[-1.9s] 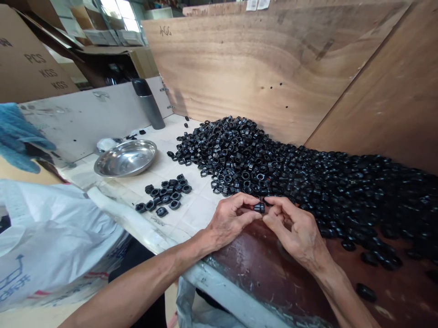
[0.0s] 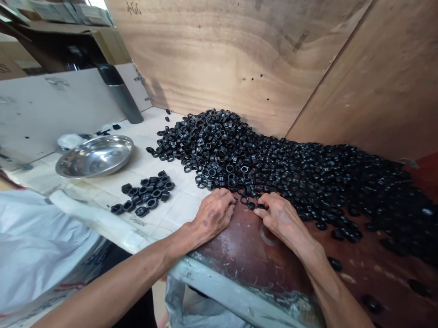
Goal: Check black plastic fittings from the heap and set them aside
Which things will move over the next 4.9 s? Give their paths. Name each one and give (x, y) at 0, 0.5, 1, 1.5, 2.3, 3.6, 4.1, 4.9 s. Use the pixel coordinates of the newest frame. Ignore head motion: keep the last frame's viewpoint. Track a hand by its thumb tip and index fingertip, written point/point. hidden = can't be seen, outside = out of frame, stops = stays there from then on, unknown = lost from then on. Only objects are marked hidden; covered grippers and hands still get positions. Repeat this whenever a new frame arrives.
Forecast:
black plastic fitting: (233, 201) (239, 203) (241, 201) (241, 200) (242, 201) (240, 201) (208, 204) (164, 210)
black plastic insert: (261, 207) (250, 203) (247, 200) hidden hidden hidden hidden hidden
left hand: (233, 205)/(236, 205) (239, 211)/(241, 196) (241, 208)/(242, 195) (241, 206)/(244, 199) (242, 206)/(245, 198) (242, 206)/(244, 199) (185, 202)/(188, 197) (244, 207)/(243, 195)
right hand: (260, 208)/(258, 208) (248, 206)/(243, 197) (246, 204)/(245, 197) (247, 200)/(247, 200) (247, 204)/(246, 206) (243, 202)/(244, 203) (255, 209)/(255, 206) (248, 203)/(248, 194)

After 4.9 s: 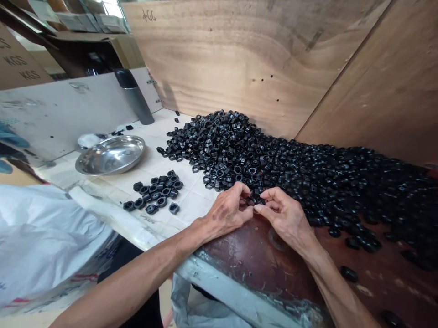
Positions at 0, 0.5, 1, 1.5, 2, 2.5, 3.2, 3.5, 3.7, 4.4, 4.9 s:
black plastic fitting: (248, 200) (257, 197) (258, 201) (260, 201) (259, 201) (259, 200) (258, 198) (257, 202) (234, 228) (195, 208) (195, 208)
black plastic fitting: hidden hidden hidden hidden hidden hidden hidden hidden hidden (248, 197) (240, 203)
left hand: (253, 209)/(252, 197) (259, 206)/(257, 195) (258, 207)/(260, 200) (263, 207)/(261, 199) (259, 206)/(262, 199) (261, 206)/(261, 198) (260, 204)/(259, 196) (257, 210)/(259, 202) (231, 227)/(238, 225) (247, 203)/(249, 199) (240, 209)/(244, 206)
right hand: (257, 205)/(257, 196) (261, 201)/(262, 194) (261, 195)/(264, 212) (263, 197)/(258, 200) (263, 194)/(269, 220) (265, 198)/(264, 212) (263, 199)/(268, 211) (257, 202)/(257, 208) (253, 207)/(258, 222) (264, 208)/(261, 204) (259, 208)/(260, 205)

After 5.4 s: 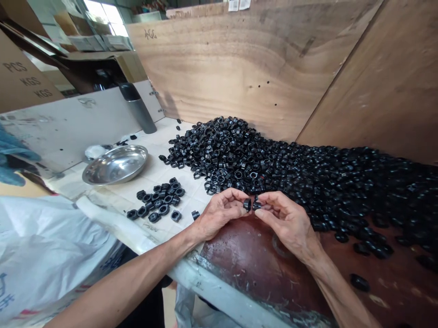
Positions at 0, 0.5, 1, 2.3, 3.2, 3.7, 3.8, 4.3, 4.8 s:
black plastic fitting: (247, 204) (250, 207) (252, 209) (250, 207) (250, 208) (250, 210) (251, 211) (250, 213) hidden
left hand: (250, 211)/(248, 199) (250, 214)/(251, 205) (250, 215)/(250, 205) (250, 214)/(249, 205) (250, 215)/(249, 205) (247, 215)/(249, 208) (246, 218)/(254, 214) (245, 217)/(252, 212) (193, 210)/(197, 212)
right hand: (258, 210)/(257, 201) (255, 208)/(253, 207) (260, 204)/(258, 220) (256, 207)/(257, 214) (251, 209)/(252, 210) (252, 205)/(253, 215) (252, 203)/(255, 218) (253, 204)/(254, 218) (272, 207)/(272, 205)

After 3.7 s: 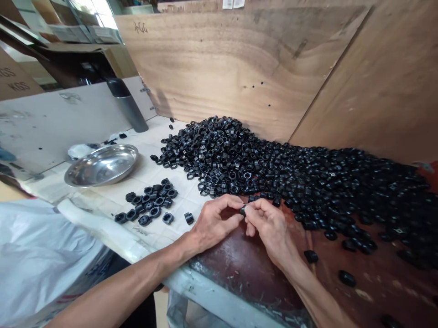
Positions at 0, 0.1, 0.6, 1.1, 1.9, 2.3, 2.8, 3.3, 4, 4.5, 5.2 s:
black plastic insert: hidden hidden hidden (267, 205) (245, 213) (242, 212) (242, 210) hidden hidden hidden hidden
left hand: (241, 216)/(243, 209) (240, 219)/(247, 214) (239, 218)/(245, 213) (186, 212)/(190, 214) (232, 218)/(238, 211) (238, 219)/(236, 207) (241, 216)/(236, 205) (241, 219)/(237, 207) (241, 218)/(238, 207) (242, 218)/(239, 208) (240, 223)/(241, 213)
right hand: (245, 206)/(246, 216) (246, 204)/(249, 219) (247, 205)/(248, 218) (266, 207)/(265, 205) (244, 216)/(241, 207) (243, 212)/(239, 208) (244, 212)/(240, 209) (243, 211)/(242, 209) (245, 215)/(240, 211) (245, 214)/(246, 204) (246, 207)/(249, 232)

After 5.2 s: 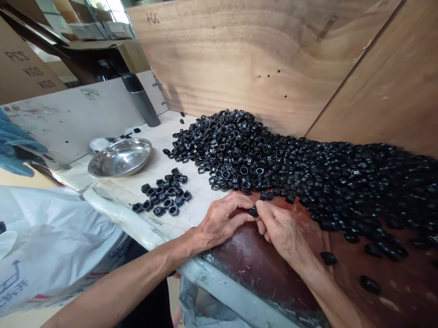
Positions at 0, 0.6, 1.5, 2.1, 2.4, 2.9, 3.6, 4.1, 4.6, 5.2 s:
black plastic fitting: (253, 211) (251, 206) (251, 206) (252, 206) (251, 206) (252, 212) (204, 203) hidden hidden hidden
black plastic insert: hidden hidden hidden hidden hidden hidden (277, 198) (269, 203) (275, 195) (275, 198)
left hand: (253, 219)/(254, 209) (254, 212)/(252, 204) (255, 213)/(252, 203) (254, 214)/(253, 205) (252, 214)/(252, 205) (248, 216)/(253, 209) (208, 209)/(213, 208) (260, 206)/(266, 202) (267, 208)/(262, 193) (267, 205)/(265, 194)
right hand: (259, 204)/(262, 229) (260, 206)/(260, 224) (259, 207)/(260, 217) (260, 205)/(257, 210) (256, 208)/(254, 210) (255, 205)/(257, 217) (276, 201)/(273, 193) (271, 207)/(266, 202) (276, 200)/(272, 189) (276, 202)/(280, 204)

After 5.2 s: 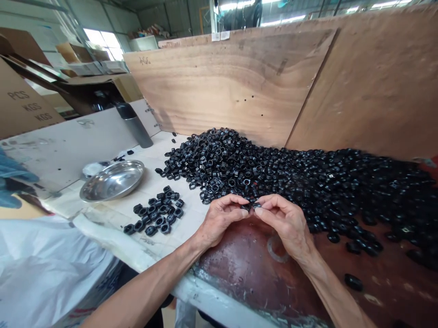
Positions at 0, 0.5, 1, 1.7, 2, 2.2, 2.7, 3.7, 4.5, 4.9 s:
black plastic insert: hidden hidden hidden hidden hidden hidden (271, 203) (253, 205) hidden hidden
right hand: (256, 210)/(262, 211) (253, 212)/(256, 204) (253, 209)/(254, 213) (257, 207)/(259, 221) (260, 205)/(260, 225) (259, 206)/(255, 210) (269, 208)/(268, 199) (253, 211)/(254, 204) (252, 209)/(251, 210) (254, 209)/(252, 206)

